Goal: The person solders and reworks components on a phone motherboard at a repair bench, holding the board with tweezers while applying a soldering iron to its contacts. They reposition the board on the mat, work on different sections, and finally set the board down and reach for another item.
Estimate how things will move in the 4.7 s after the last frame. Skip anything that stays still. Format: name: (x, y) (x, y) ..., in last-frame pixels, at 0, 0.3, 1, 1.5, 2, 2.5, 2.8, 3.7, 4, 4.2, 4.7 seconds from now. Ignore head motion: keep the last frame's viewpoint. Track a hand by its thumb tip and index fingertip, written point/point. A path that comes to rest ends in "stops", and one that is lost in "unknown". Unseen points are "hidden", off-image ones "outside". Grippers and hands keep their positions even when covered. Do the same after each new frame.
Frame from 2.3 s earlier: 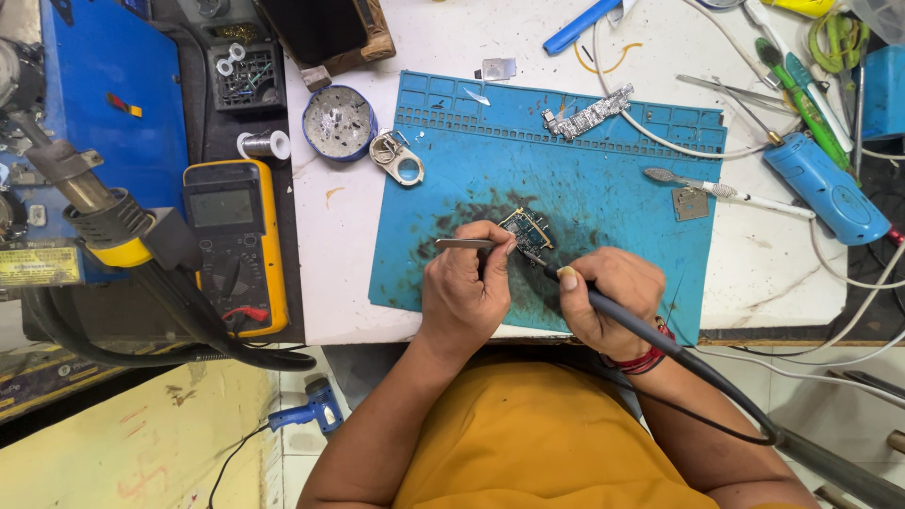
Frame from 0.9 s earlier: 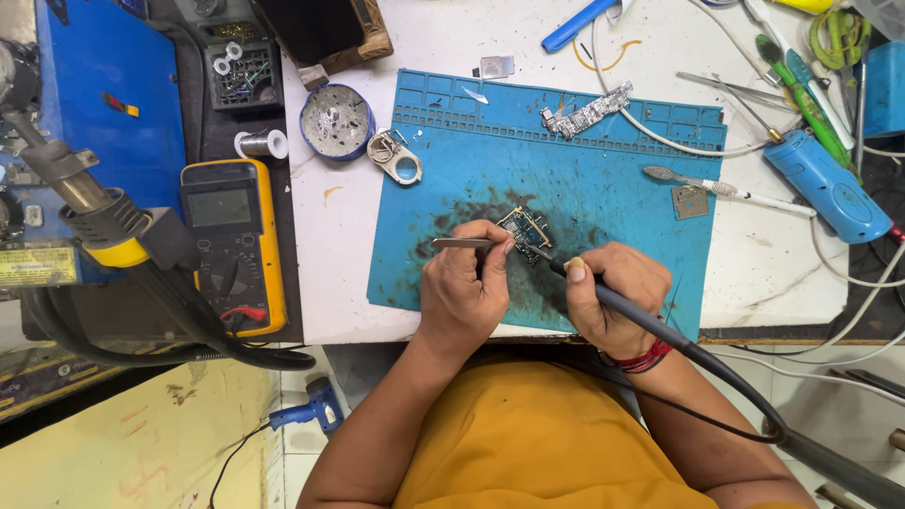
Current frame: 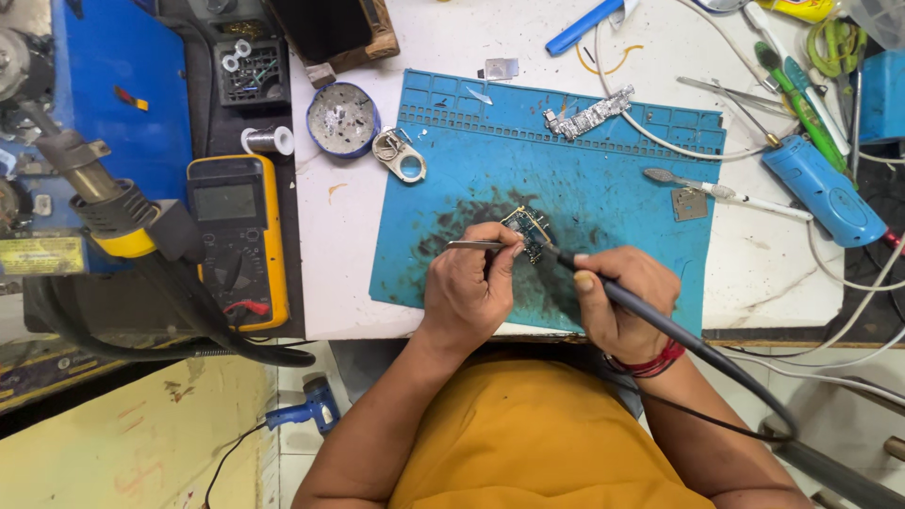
right hand: (579, 266)/(586, 261) (572, 267)/(578, 274) (569, 269)/(580, 279) stops

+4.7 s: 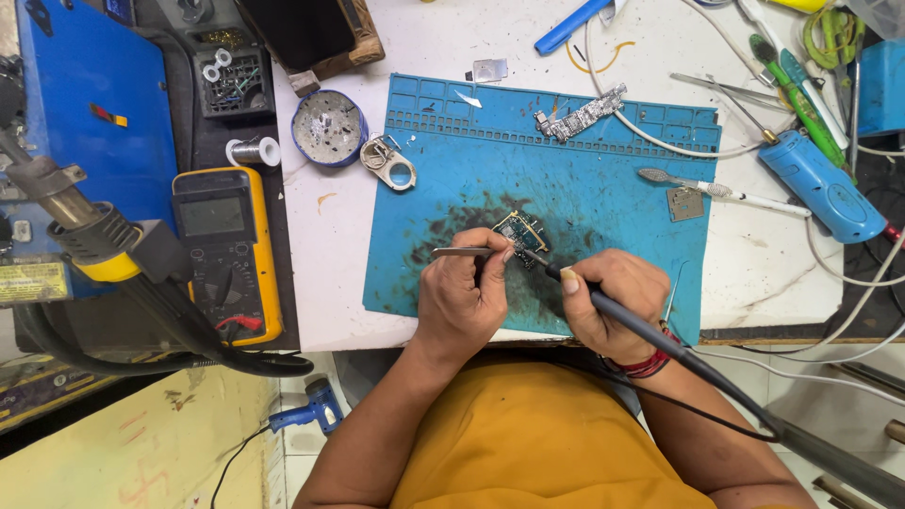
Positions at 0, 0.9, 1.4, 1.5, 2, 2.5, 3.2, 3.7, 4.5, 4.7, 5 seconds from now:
black soldering iron: (605, 304) (606, 303) (609, 304) (614, 301) (613, 302) (612, 299) (563, 266) (588, 254) (458, 197) (296, 59) outside
metal tweezers: (470, 252) (469, 248) (470, 249) (470, 249) (470, 249) (469, 246) (438, 248) (393, 244) (210, 352) (378, 377) (425, 375)
dark green phone motherboard: (519, 236) (519, 235) (519, 236) (521, 236) (519, 236) (519, 235) (511, 232) (544, 214) (580, 227) stops
left hand: (505, 250)/(494, 245) (506, 247)/(495, 244) (506, 248)/(495, 245) (506, 248)/(495, 245) (505, 248)/(495, 245) (505, 245)/(496, 239) (487, 243)/(475, 228) (429, 233)/(409, 221) (259, 326)/(228, 313) (426, 357)/(411, 347) (466, 364)/(452, 360)
right hand: (567, 268)/(579, 279) (568, 268)/(579, 278) (572, 265)/(584, 278) (576, 263)/(588, 276) (576, 263)/(588, 274) (573, 259)/(585, 270) (517, 258)/(537, 217) (555, 229)/(572, 194) (383, 175)/(387, 141) (251, 46)/(256, 11) outside

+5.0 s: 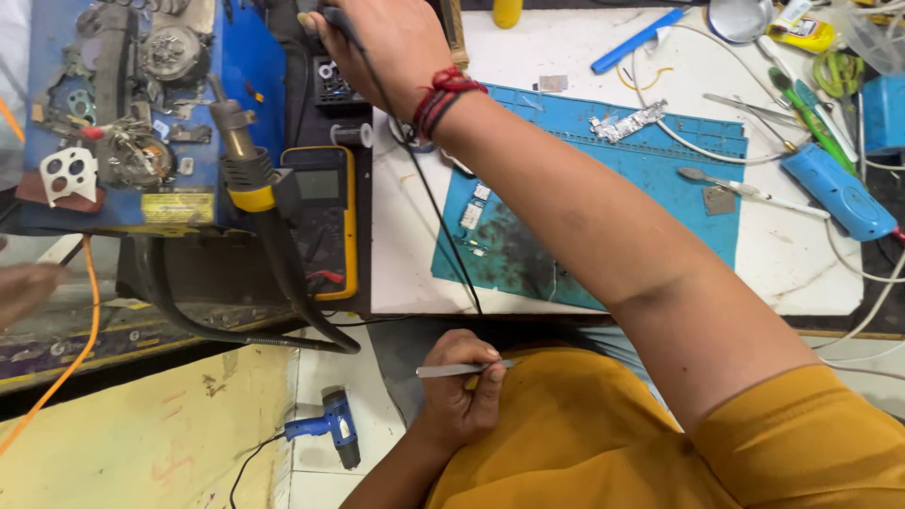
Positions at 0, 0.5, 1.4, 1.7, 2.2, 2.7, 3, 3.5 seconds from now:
black soldering iron: (337, 20) (318, 18) (316, 21) (304, 35) (341, 29) (310, 30) (298, 37) (298, 37)
metal tweezers: (461, 369) (464, 367) (479, 353) (479, 355) (485, 354) (474, 352) (461, 322) (648, 233)
left hand: (501, 362)/(488, 356) (505, 358)/(493, 355) (516, 356)/(502, 348) (516, 356)/(502, 348) (522, 357)/(507, 350) (508, 354)/(496, 349) (493, 328)/(485, 320) (493, 284)/(474, 250)
right hand: (311, 19)/(330, 14) (316, 25)/(332, 17) (312, 45)/(319, 27) (307, 43)/(315, 27) (314, 22)/(332, 19) (314, 43)/(317, 12) (421, 143)/(424, 124) (625, 245)/(621, 232)

